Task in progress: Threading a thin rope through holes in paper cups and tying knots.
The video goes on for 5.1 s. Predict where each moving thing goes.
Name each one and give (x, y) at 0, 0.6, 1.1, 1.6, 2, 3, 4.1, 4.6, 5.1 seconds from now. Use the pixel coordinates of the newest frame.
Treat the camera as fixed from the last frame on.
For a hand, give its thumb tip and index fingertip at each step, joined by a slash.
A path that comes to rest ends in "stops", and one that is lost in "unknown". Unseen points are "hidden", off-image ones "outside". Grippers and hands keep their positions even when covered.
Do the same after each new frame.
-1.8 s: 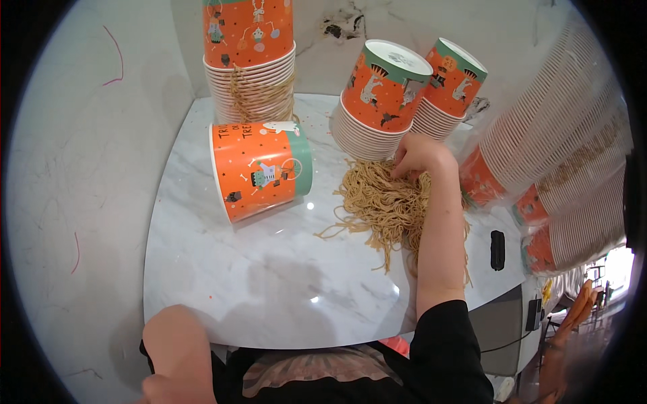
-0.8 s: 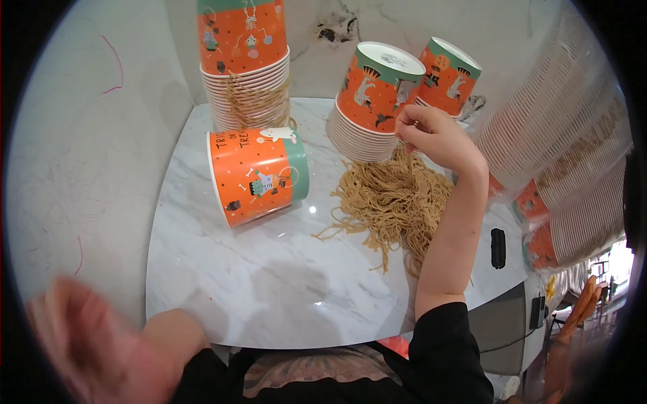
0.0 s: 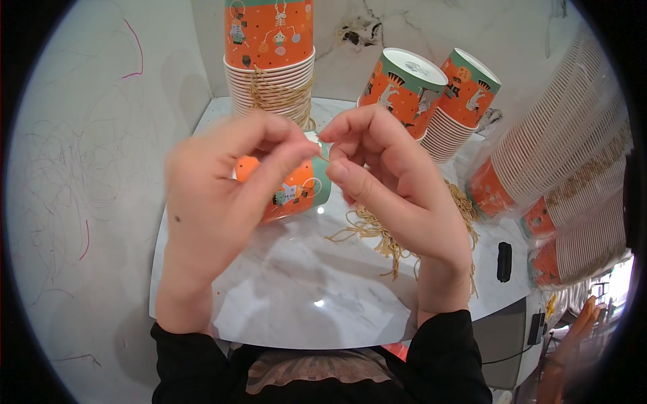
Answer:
orange Halloween paper cup: (285, 184) (285, 184) (285, 184) (285, 184) (295, 167) (357, 181) (334, 191) (329, 200) (334, 266)
thin tan rope strand: (326, 159) (315, 168) (337, 155) (355, 145) (359, 142) (366, 143) (341, 144) (344, 153) (336, 163)
left hand: (286, 145)/(288, 142) (302, 159)/(293, 160) (299, 154)/(288, 167) (235, 203)/(216, 179) (287, 213)/(275, 163) (335, 172)/(313, 116) (322, 145)/(335, 135) (317, 150)/(316, 140) (319, 157)/(319, 151)
right hand: (338, 170)/(332, 154) (405, 139)/(409, 117) (327, 166)/(328, 155) (351, 150)/(352, 140) (357, 149)/(356, 140) (361, 144)/(366, 138) (354, 151)/(360, 144) (360, 158)/(360, 151) (359, 164)/(354, 158)

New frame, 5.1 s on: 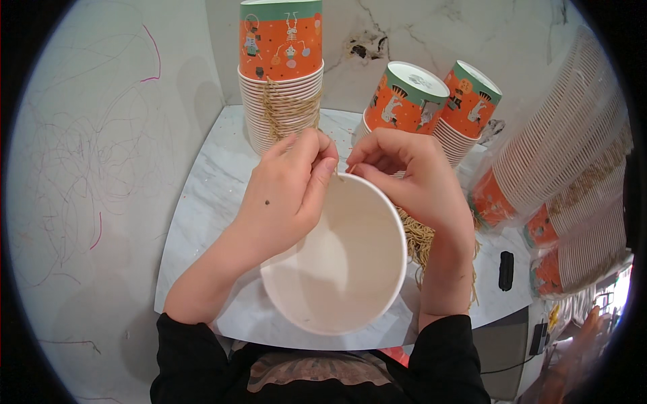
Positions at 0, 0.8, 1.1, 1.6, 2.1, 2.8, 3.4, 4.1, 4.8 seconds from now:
orange Halloween paper cup: (335, 252) (345, 278) (355, 291) (363, 297) (380, 267) (384, 281) (356, 257) (327, 233) (331, 234)
thin tan rope strand: (342, 170) (331, 186) (335, 219) (318, 273) (360, 229) (346, 241) (321, 169) (326, 177) (339, 182)
left hand: (326, 163)/(326, 158) (315, 166)/(320, 159) (297, 233)/(337, 199) (291, 286)/(323, 263) (316, 241)/(334, 234) (333, 226)/(330, 220) (310, 145)/(306, 146) (311, 166)/(313, 177) (342, 178)/(333, 191)
right hand: (362, 170)/(358, 166) (341, 200)/(340, 191) (348, 195)/(347, 190) (341, 265)/(331, 257) (391, 214)/(384, 202) (385, 214)/(381, 203) (368, 159)/(368, 153) (344, 164)/(335, 160) (355, 183)/(351, 170)

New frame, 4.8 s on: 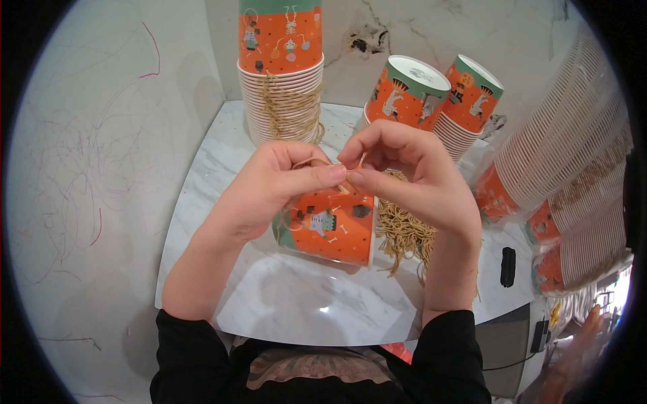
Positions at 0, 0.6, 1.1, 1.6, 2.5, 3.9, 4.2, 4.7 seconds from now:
orange Halloween paper cup: (329, 224) (331, 227) (328, 232) (322, 233) (339, 253) (327, 235) (321, 236) (340, 223)
thin tan rope strand: (339, 174) (341, 166) (346, 181) (336, 197) (338, 173) (331, 178) (329, 179) (340, 159)
left hand: (341, 170)/(333, 183) (334, 155)/(327, 172) (337, 165)/(344, 193) (332, 171)/(335, 174) (317, 163)/(319, 152) (329, 163)/(333, 169) (325, 177)/(332, 170) (322, 154)/(316, 143)
right hand: (355, 175)/(350, 162) (353, 173)/(361, 161) (361, 169)/(367, 159) (350, 184)/(352, 179) (347, 145)/(339, 144) (346, 185)/(347, 173) (344, 191)/(345, 180) (352, 154)/(354, 148)

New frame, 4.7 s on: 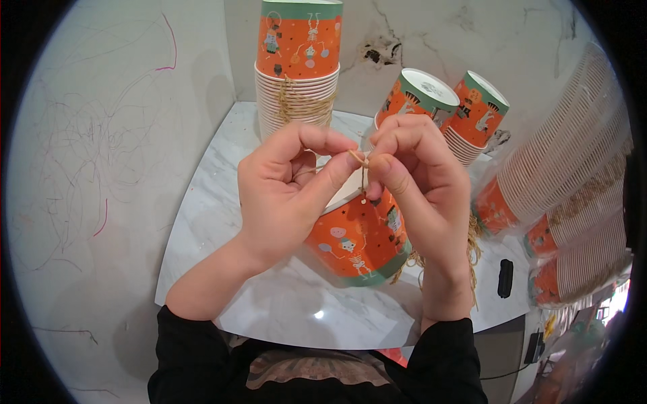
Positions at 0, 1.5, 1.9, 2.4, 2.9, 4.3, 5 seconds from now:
orange Halloween paper cup: (359, 227) (336, 228) (334, 224) (336, 225) (340, 221) (357, 218) (348, 237)
thin tan rope strand: (363, 167) (360, 157) (355, 161) (353, 163) (332, 163) (330, 163) (283, 151)
left hand: (345, 161)/(340, 150) (342, 155)/(343, 145) (338, 164)/(338, 155) (342, 155)/(339, 151) (314, 156)/(311, 152) (316, 152)/(299, 123) (225, 111)/(167, 128)
right hand: (375, 162)/(377, 157) (372, 150)/(365, 146) (369, 148)/(360, 148) (367, 153)/(362, 151) (369, 161)/(372, 157) (373, 180)/(380, 168) (374, 205)/(377, 193)

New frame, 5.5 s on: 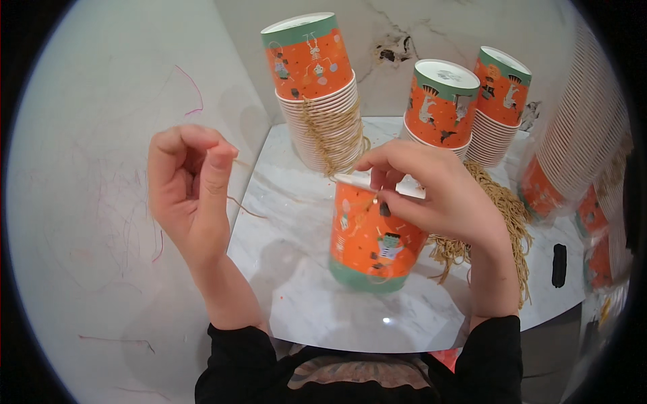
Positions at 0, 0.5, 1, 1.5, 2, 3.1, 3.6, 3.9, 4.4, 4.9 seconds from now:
orange Halloween paper cup: (377, 232) (338, 244) (338, 244) (338, 244) (338, 244) (338, 244) (343, 243) (351, 217) (339, 233) (343, 250)
thin tan rope strand: (268, 180) (310, 256) (336, 254) (347, 262) (375, 159) (381, 175) (369, 268) (381, 268) (390, 186) (373, 214)
left hand: (228, 147)/(210, 147) (247, 194)/(294, 229) (260, 220)/(298, 259) (275, 299)/(310, 299) (355, 227)/(369, 204) (329, 208)/(333, 210) (296, 219)/(327, 209) (289, 210)/(316, 197) (317, 232)/(330, 218) (333, 223)/(354, 194)
right hand: (386, 198)/(371, 178) (369, 275)/(366, 264) (338, 235)/(335, 236) (344, 206)/(324, 196) (388, 151)/(366, 144) (393, 172)/(395, 163) (427, 297)/(418, 292) (393, 281)/(391, 277) (404, 200)/(406, 194) (377, 203)/(377, 191)

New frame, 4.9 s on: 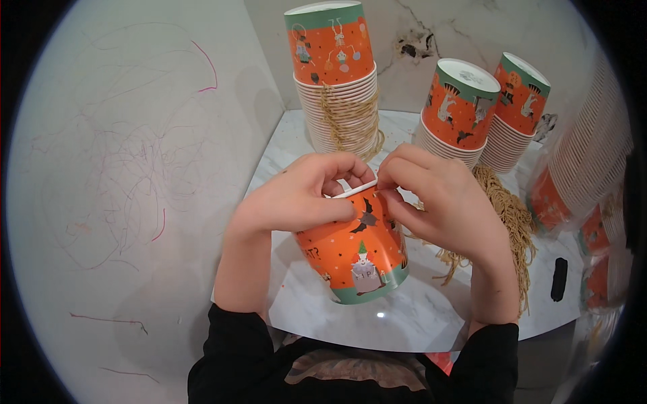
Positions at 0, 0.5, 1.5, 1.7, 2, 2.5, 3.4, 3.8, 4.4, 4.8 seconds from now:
orange Halloween paper cup: (354, 242) (360, 243) (369, 261) (361, 260) (364, 255) (356, 267) (374, 280) (376, 268) (362, 273) (354, 270)
thin tan rope strand: (389, 207) (387, 197) (353, 206) (347, 207) (362, 206) (347, 219) (368, 210) (362, 193) (349, 207) (325, 263)
left hand: (346, 213)/(370, 185) (352, 205)/(375, 177) (348, 218)/(363, 214) (346, 226)/(360, 223) (338, 223)/(339, 220) (332, 228)/(332, 222) (353, 208)/(349, 195) (345, 201)/(351, 178) (343, 212)/(356, 178) (325, 202)/(329, 196)
right hand: (394, 197)/(395, 184) (393, 195)/(396, 181) (370, 219)/(368, 210) (370, 230)/(356, 216) (381, 209)/(366, 196) (347, 231)/(344, 209) (372, 215)/(376, 208) (380, 202)/(382, 196) (379, 208)/(380, 201) (371, 197)/(373, 194)

